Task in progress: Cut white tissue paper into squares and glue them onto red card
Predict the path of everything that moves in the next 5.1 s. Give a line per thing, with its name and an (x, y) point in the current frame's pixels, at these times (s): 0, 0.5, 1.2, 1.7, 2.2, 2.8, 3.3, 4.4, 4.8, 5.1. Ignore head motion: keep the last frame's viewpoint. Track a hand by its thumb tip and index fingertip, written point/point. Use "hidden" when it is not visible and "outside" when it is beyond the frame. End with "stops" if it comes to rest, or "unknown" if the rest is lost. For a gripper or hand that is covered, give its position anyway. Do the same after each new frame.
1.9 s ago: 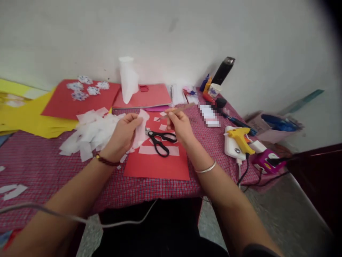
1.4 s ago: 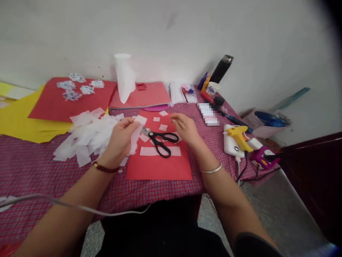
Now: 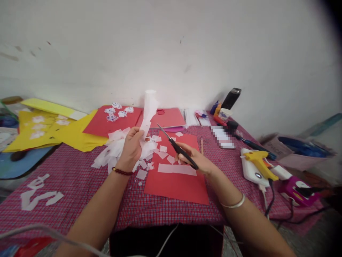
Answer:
black-handled scissors: (175, 146) (169, 150) (166, 145) (169, 149) (168, 157) (166, 157) (167, 157) (173, 142) (173, 140) (181, 135)
white tissue paper strip: (147, 121) (151, 138) (147, 143) (147, 143) (144, 140) (148, 143) (149, 144) (165, 150) (168, 150) (172, 149)
left hand: (146, 132)/(141, 132) (153, 136)/(148, 138) (148, 141)/(145, 141) (144, 151)/(148, 140) (142, 147)/(147, 133) (147, 149)/(150, 135) (147, 151)/(149, 134) (164, 155)/(168, 136) (171, 159)/(171, 135) (173, 159)/(173, 153)
right hand: (176, 157)/(171, 144) (172, 157)/(165, 151) (167, 151)/(168, 151) (172, 155)/(170, 154) (171, 167)/(165, 157) (168, 166)/(163, 157) (169, 166)/(163, 158) (169, 147)/(169, 146) (171, 153)/(170, 143) (175, 146)/(179, 140)

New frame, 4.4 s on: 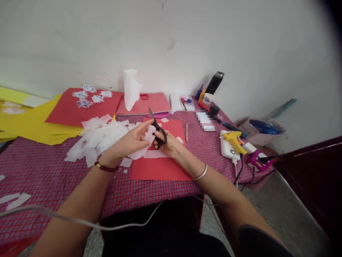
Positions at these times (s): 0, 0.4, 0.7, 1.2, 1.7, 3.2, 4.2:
black-handled scissors: (157, 127) (158, 126) (165, 120) (155, 128) (150, 136) (146, 138) (145, 136)
white tissue paper strip: (149, 136) (153, 136) (157, 135) (119, 119) (124, 125) (119, 121) (126, 124)
left hand: (148, 141)/(152, 121) (156, 144)/(155, 120) (158, 144)/(158, 139) (116, 122)/(107, 123) (119, 129)/(114, 128) (119, 122)/(114, 122) (129, 127)/(124, 126)
right hand: (154, 132)/(154, 132) (156, 138)/(155, 128) (160, 132)/(164, 125) (162, 131)/(157, 135) (160, 137)/(151, 141) (152, 141)/(148, 145) (149, 141)/(147, 143)

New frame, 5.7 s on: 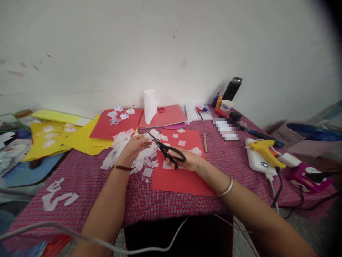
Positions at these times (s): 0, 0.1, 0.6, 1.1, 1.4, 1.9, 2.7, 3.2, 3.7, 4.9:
black-handled scissors: (164, 149) (163, 149) (164, 149) (163, 148) (164, 147) (186, 131) (191, 130) (193, 131) (193, 133) (200, 125)
white tissue paper strip: (169, 165) (169, 165) (169, 165) (169, 165) (169, 165) (169, 165) (169, 165) (169, 165) (186, 163) (182, 154)
left hand: (151, 140)/(147, 140) (151, 139)/(147, 140) (151, 140)/(147, 140) (150, 142)/(149, 133) (156, 143)/(153, 142) (134, 139)/(135, 134) (144, 141)/(136, 142) (173, 159)/(171, 159) (182, 164)/(183, 165) (182, 159)/(178, 159)
right hand: (167, 150)/(165, 154) (167, 150)/(166, 155) (166, 151)/(165, 155) (171, 149)/(164, 153) (173, 147)/(164, 152) (193, 133)/(186, 135) (198, 134)/(189, 135) (198, 133)/(191, 136) (193, 135)/(190, 138) (202, 128)/(197, 130)

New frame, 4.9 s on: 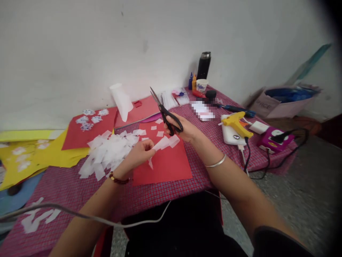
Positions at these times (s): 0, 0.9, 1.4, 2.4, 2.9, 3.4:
black-handled scissors: (165, 114) (135, 150) (135, 152) (135, 149) (136, 152) (136, 152)
white tissue paper strip: (160, 146) (109, 137) (118, 139) (115, 142) (114, 144) hidden
left hand: (157, 152)/(153, 152) (106, 138)/(102, 133) (115, 142)/(111, 135) (112, 143)/(111, 145) (113, 139)/(111, 140) unknown
right hand: (166, 117)/(166, 119) (132, 157)/(133, 152) (131, 160)/(131, 153) (134, 155)/(138, 154) (136, 160)/(133, 153) (135, 158)/(136, 155)

